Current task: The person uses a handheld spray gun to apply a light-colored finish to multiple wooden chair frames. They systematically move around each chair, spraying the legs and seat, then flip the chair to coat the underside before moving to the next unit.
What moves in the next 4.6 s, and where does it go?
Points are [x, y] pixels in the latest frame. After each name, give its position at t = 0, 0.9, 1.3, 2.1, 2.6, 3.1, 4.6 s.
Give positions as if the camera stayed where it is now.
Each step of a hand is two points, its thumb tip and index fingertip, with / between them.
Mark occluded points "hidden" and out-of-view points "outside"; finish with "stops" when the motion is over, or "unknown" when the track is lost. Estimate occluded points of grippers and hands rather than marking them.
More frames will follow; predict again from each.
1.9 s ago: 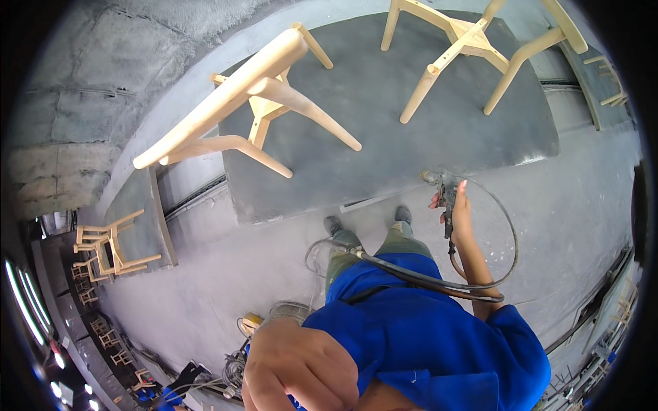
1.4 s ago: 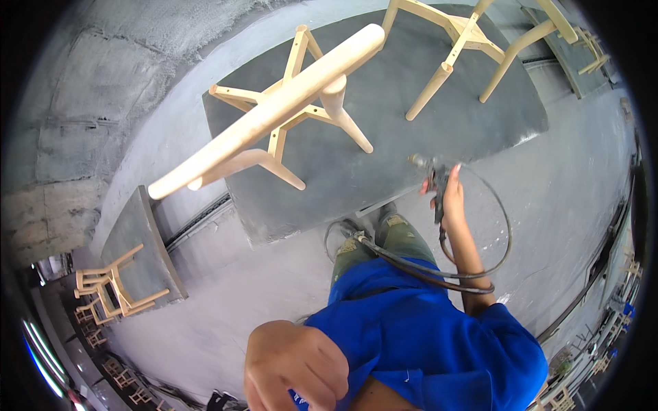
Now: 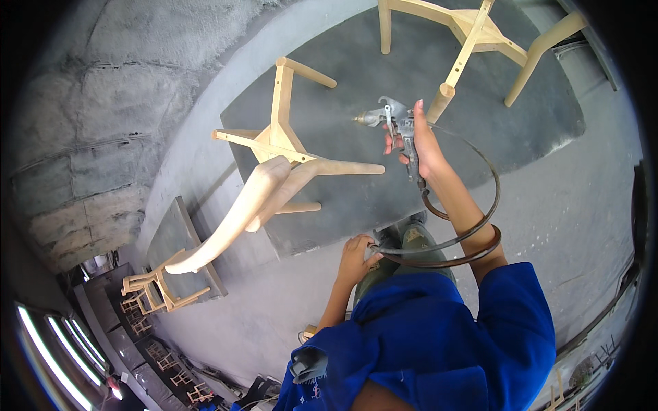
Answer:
metal spray gun: [399, 125] [447, 190] [435, 203] [353, 240] [331, 288] [259, 326] [421, 398]
spray gun hoses: [442, 254] [468, 300] [443, 310] [353, 344] [330, 380] [294, 392] [351, 403]
light wooden chair frame: [276, 149] [276, 149] [276, 149] [276, 149] [276, 149] [276, 149] [298, 178]
left hand: [381, 255]/[371, 241] [417, 308]/[405, 296] [396, 322]/[384, 312] [311, 352]/[311, 342] [292, 365]/[292, 352] [277, 360]/[274, 349] [321, 302]/[278, 273]
right hand: [420, 100]/[389, 129] [484, 173]/[437, 200] [459, 189]/[430, 201] [376, 237]/[348, 240] [322, 289]/[331, 284] [256, 332]/[269, 324] [403, 396]/[420, 394]

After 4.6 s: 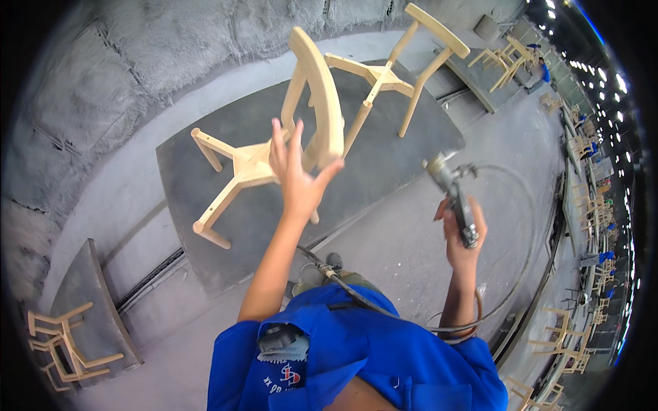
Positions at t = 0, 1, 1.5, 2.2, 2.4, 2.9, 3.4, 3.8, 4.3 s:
metal spray gun: [452, 189] [371, 201] [360, 157] [370, 126] [375, 139] [335, 220] [324, 214] [282, 243] [277, 243]
spray gun hoses: [396, 316] [388, 286] [400, 256] [413, 234] [419, 238] [388, 290] [337, 334] [324, 313] [307, 310]
left hand: [338, 160]/[308, 130] [302, 276]/[308, 285] [320, 252]/[324, 257] [333, 230]/[336, 236] [344, 230]/[340, 232] [324, 295]/[314, 267] [264, 324]/[262, 295] [274, 318]/[269, 295] [258, 311]/[251, 294]
right hand: [441, 209]/[449, 197] [375, 187]/[370, 196] [363, 152]/[357, 159] [375, 121]/[363, 127] [379, 133]/[367, 139] [332, 223]/[334, 223] [318, 221]/[322, 219] [286, 241]/[278, 248] [277, 236]/[276, 243]

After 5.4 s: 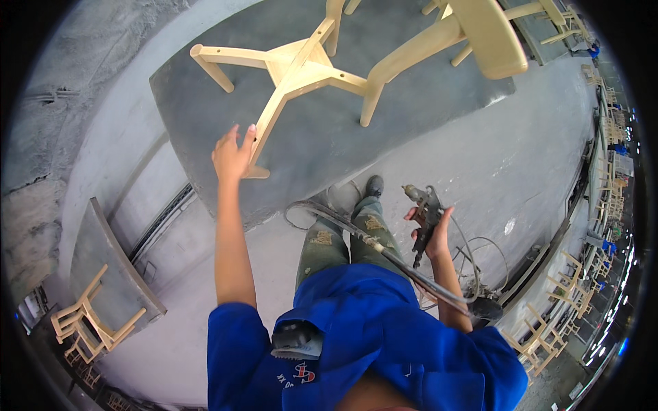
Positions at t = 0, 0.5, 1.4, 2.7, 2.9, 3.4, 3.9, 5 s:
metal spray gun: [426, 209] [434, 204] [498, 166] [389, 88] [404, 67] [432, 94] [437, 160] [340, 214]
spray gun hoses: [406, 269] [429, 284] [488, 258] [434, 226] [448, 230] [458, 271] [478, 304] [383, 361]
light wooden chair frame: [298, 67] [278, 131] [275, 69] stops
left hand: [253, 126]/[236, 126] [275, 210]/[283, 218] [399, 190]/[395, 195] [374, 270]/[354, 266] [358, 266]/[340, 255] [364, 287]/[347, 274] [381, 301]/[371, 285] [282, 340]/[270, 326]
right hand: [454, 207]/[416, 204] [455, 200]/[426, 202] [524, 160]/[486, 167] [407, 75]/[384, 84] [433, 59]/[395, 62] [464, 89]/[421, 88] [444, 181]/[448, 162] [349, 234]/[351, 215]

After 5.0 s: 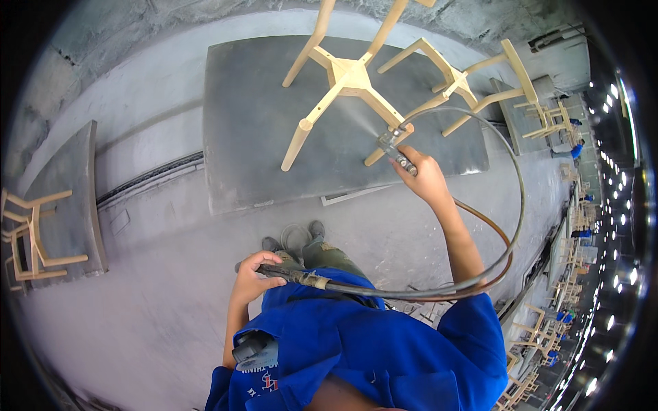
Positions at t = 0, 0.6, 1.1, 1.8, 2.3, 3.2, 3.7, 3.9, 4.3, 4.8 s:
metal spray gun: [395, 147] [305, 183] [295, 158] [263, 101] [343, 22] [381, 144] [351, 148] [345, 142] [367, 182] [421, 189]
spray gun hoses: [406, 295] [384, 280] [298, 285] [272, 220] [298, 262] [381, 242] [382, 231] [373, 223] [391, 251] [373, 303]
left hand: [285, 281]/[279, 261] [276, 315]/[258, 296] [190, 295]/[192, 286] [177, 279]/[180, 275] [198, 249]/[195, 233] [272, 236]/[265, 219] [332, 229]/[324, 221] [326, 233]/[318, 225] [321, 233]/[317, 226] [289, 239]/[290, 227]
right hand: [396, 163]/[401, 150] [313, 196]/[311, 182] [285, 160]/[296, 155] [258, 106]/[270, 100] [335, 33]/[348, 26] [393, 130]/[375, 144] [374, 155]/[350, 145] [368, 149]/[344, 138] [386, 171]/[365, 177] [434, 188]/[415, 189]

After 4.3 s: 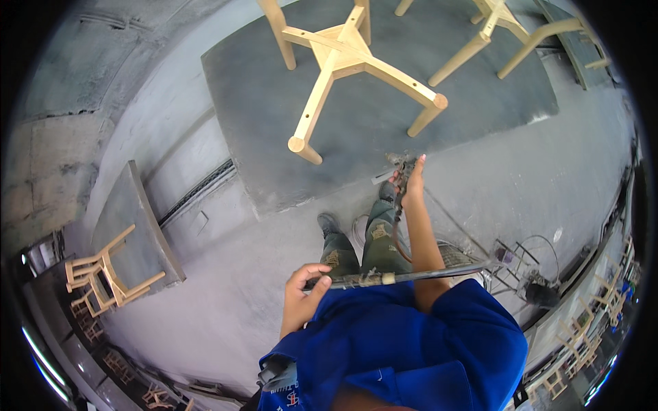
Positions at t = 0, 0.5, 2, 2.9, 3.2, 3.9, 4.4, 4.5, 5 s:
metal spray gun: [403, 173] [457, 202] [385, 102] hidden hidden outside [507, 218] [503, 253] [536, 270]
spray gun hoses: [422, 275] [377, 350] [383, 347] [399, 292] [471, 272] [479, 265] [488, 279] [495, 290] [517, 303]
left hand: [328, 279]/[325, 269] [293, 293]/[293, 280] [267, 298]/[267, 265] [271, 290]/[275, 267] [302, 293]/[299, 271] [326, 284]/[315, 264] [464, 242]/[464, 222] [500, 235]/[501, 217] [545, 232]/[540, 230]
right hand: [424, 156]/[401, 165] [473, 204]/[452, 199] [376, 121]/[391, 102] unknown

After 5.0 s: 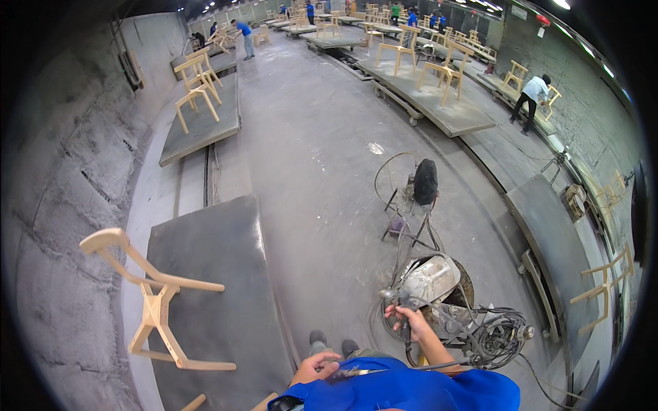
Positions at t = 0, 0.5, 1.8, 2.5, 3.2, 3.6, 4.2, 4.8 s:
metal spray gun: [402, 306] [320, 249] [214, 194] [218, 171] [189, 182] [223, 196] [195, 256] [217, 263]
spray gun hoses: [422, 368] [341, 298] [257, 194] [253, 178] [237, 180] [262, 201] [236, 243] [252, 257]
light wooden chair frame: [156, 306] [153, 305] [164, 260] [174, 268] [175, 289] [173, 312] [149, 302] [146, 303]
left hand: [337, 365]/[339, 357] [136, 236]/[116, 244] [127, 262]/[121, 267] [147, 243]/[151, 250] [94, 257]/[108, 267] [196, 284]/[196, 299] stops
right hand: [399, 308]/[392, 306] [327, 234]/[315, 249] [214, 183]/[215, 199] [218, 162]/[220, 176] [189, 174]/[191, 185] [218, 189]/[222, 197] [189, 247]/[196, 259] [210, 255]/[219, 266]

